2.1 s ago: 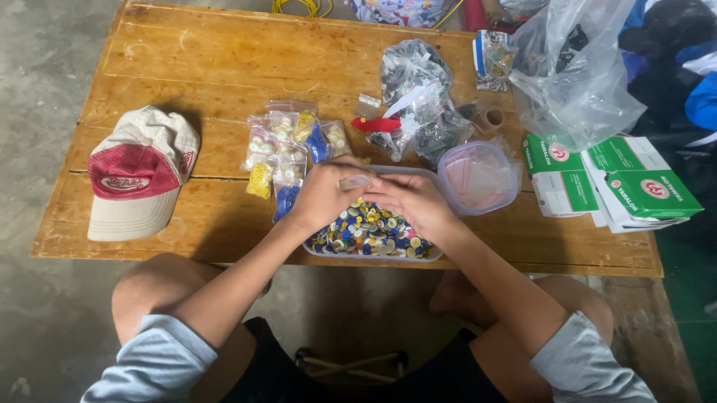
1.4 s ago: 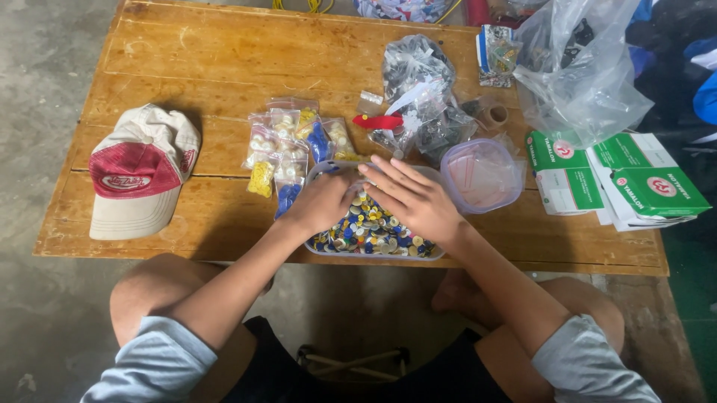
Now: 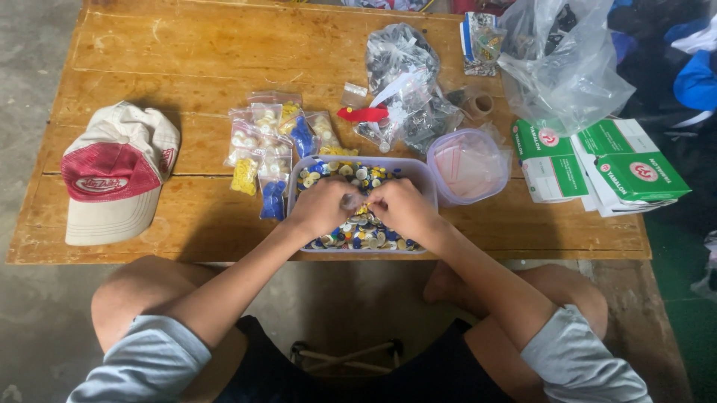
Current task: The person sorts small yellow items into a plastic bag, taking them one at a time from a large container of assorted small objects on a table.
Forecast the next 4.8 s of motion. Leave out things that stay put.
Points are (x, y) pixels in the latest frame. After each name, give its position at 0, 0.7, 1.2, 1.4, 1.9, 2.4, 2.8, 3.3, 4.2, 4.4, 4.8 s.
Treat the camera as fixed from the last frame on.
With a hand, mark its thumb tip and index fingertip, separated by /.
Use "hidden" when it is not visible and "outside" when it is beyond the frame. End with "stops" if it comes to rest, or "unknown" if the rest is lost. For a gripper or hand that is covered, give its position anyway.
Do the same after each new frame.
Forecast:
small clear zip bag of yellow buttons: (350, 203) (349, 191) (333, 165) (334, 163) (335, 167) (335, 167) (323, 171) (320, 173) (343, 179) (340, 174) (346, 192)
small yellow button: hidden hidden (396, 173) (397, 184) (371, 164) (364, 164) (371, 156) (366, 158) hidden hidden hidden
left hand: (354, 208)/(358, 204) (355, 195)/(359, 192) (358, 166)/(358, 162) (361, 165)/(362, 160) (361, 168)/(364, 160) (358, 167)/(363, 158) (333, 139)/(343, 139) (325, 146)/(342, 157) (366, 183)/(355, 184) (356, 179)/(348, 178) (348, 197)/(346, 196)
right hand: (373, 207)/(367, 208) (365, 199)/(365, 194) (399, 177)/(391, 177) (399, 191)/(394, 187) (374, 168)/(370, 165) (357, 176)/(357, 168) (371, 163)/(369, 155) (366, 165)/(365, 156) (364, 177)/(352, 168) (372, 167)/(364, 158) (364, 203)/(362, 195)

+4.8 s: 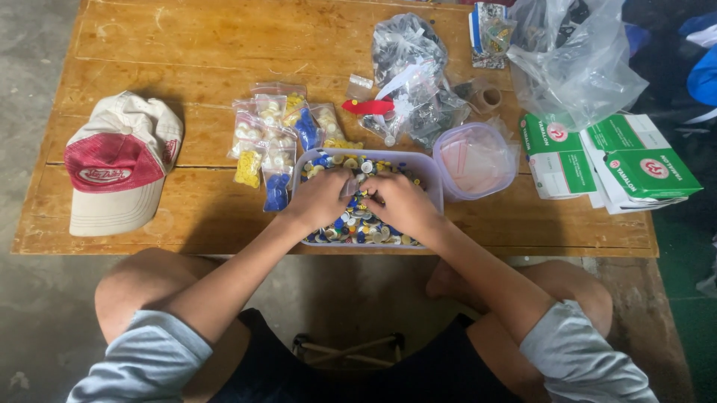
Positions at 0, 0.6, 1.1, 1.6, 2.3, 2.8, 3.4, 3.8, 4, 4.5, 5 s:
small clear zip bag of yellow buttons: (350, 187) (358, 202) (358, 201) (355, 193) (348, 174) (347, 178) (349, 181) (349, 175) (361, 178) (346, 177) (342, 185)
left hand: (351, 192)/(349, 191) (358, 208)/(365, 201) (359, 206)/(365, 202) (357, 195)/(363, 198) (374, 180)/(367, 184) (356, 178)/(351, 184) (349, 183)/(353, 181) (352, 174)/(357, 178) (367, 177)/(369, 180) (359, 179)/(359, 183) (348, 190)/(345, 188)
right hand: (368, 199)/(366, 191) (377, 193)/(374, 188) (376, 199)/(368, 198) (370, 197)/(363, 195) (373, 173)/(351, 154) (381, 181)/(378, 175) (377, 183)/(377, 181) (377, 187)/(379, 185) (379, 185)/(381, 186) (371, 184)/(367, 182) (385, 185)/(383, 182)

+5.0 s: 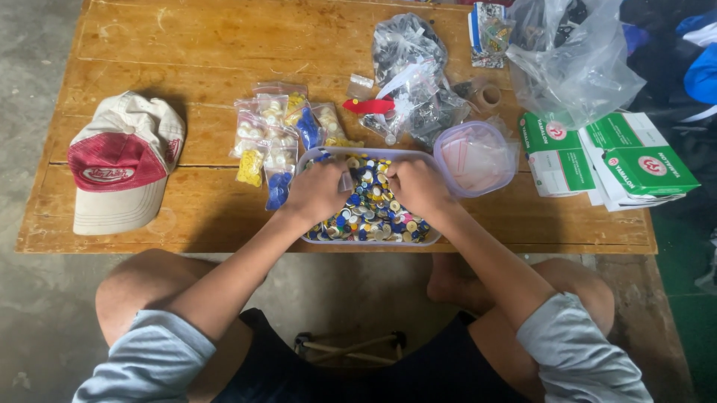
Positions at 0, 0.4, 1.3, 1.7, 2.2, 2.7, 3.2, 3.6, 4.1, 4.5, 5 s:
right hand: (387, 182)/(385, 179) (394, 189)/(387, 190) (404, 204)/(405, 188) (386, 183)/(373, 182) (378, 182)/(373, 173) (377, 203)/(377, 184) (378, 192)/(372, 184) (381, 183)/(368, 171) (386, 180)/(379, 176) (391, 207)/(386, 207) (371, 192)/(365, 187)

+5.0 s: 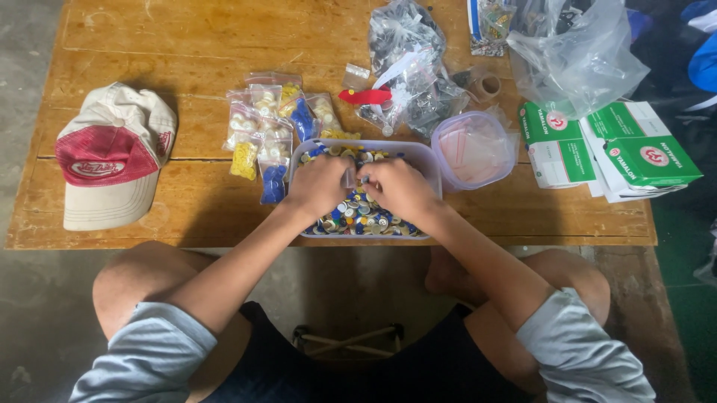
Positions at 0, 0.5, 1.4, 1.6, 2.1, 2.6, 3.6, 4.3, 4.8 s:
small clear zip bag of yellow buttons: (348, 178) (345, 170) (351, 163) (350, 165) (349, 154) (335, 169) (340, 159) (350, 173) (333, 160)
left hand: (349, 189)/(354, 175) (354, 179)/(349, 164) (369, 170)/(359, 160) (369, 168)/(360, 159) (368, 152)/(363, 152) (340, 174)/(329, 173) (344, 159)/(341, 158) (351, 178)/(351, 177) (345, 159)/(335, 176)
right hand: (367, 185)/(361, 180) (371, 168)/(367, 169) (365, 154)/(360, 153) (365, 156)/(357, 154) (378, 140)/(371, 137) (401, 204)/(402, 191) (388, 169)/(377, 161) (385, 186)/(382, 185) (379, 188)/(379, 182)

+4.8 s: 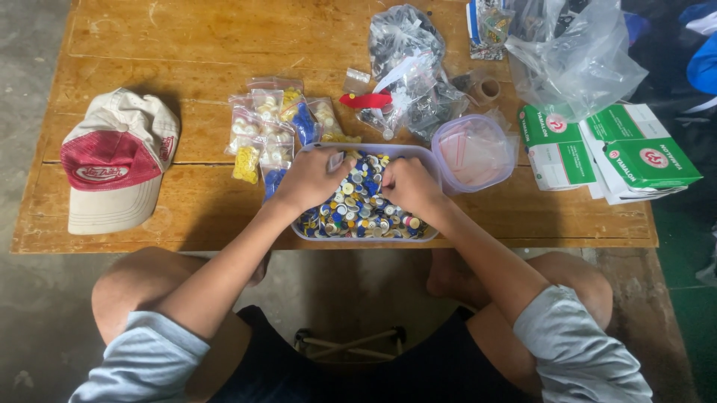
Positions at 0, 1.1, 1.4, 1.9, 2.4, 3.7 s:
small clear zip bag of yellow buttons: (335, 162) (337, 151) (340, 150) (344, 155) (342, 179) (340, 182)
small yellow button: hidden (362, 151) (338, 149) hidden hidden hidden
left hand: (346, 161)/(336, 177) (355, 151)/(358, 150) (358, 148)/(361, 150) (369, 164)/(362, 167) (347, 183)/(346, 188) (344, 187)/(348, 185)
right hand: (380, 189)/(380, 183) (372, 153)/(369, 144) (367, 152)/(366, 139) (357, 146)/(347, 135) (375, 181)/(370, 174) (380, 181)/(373, 179)

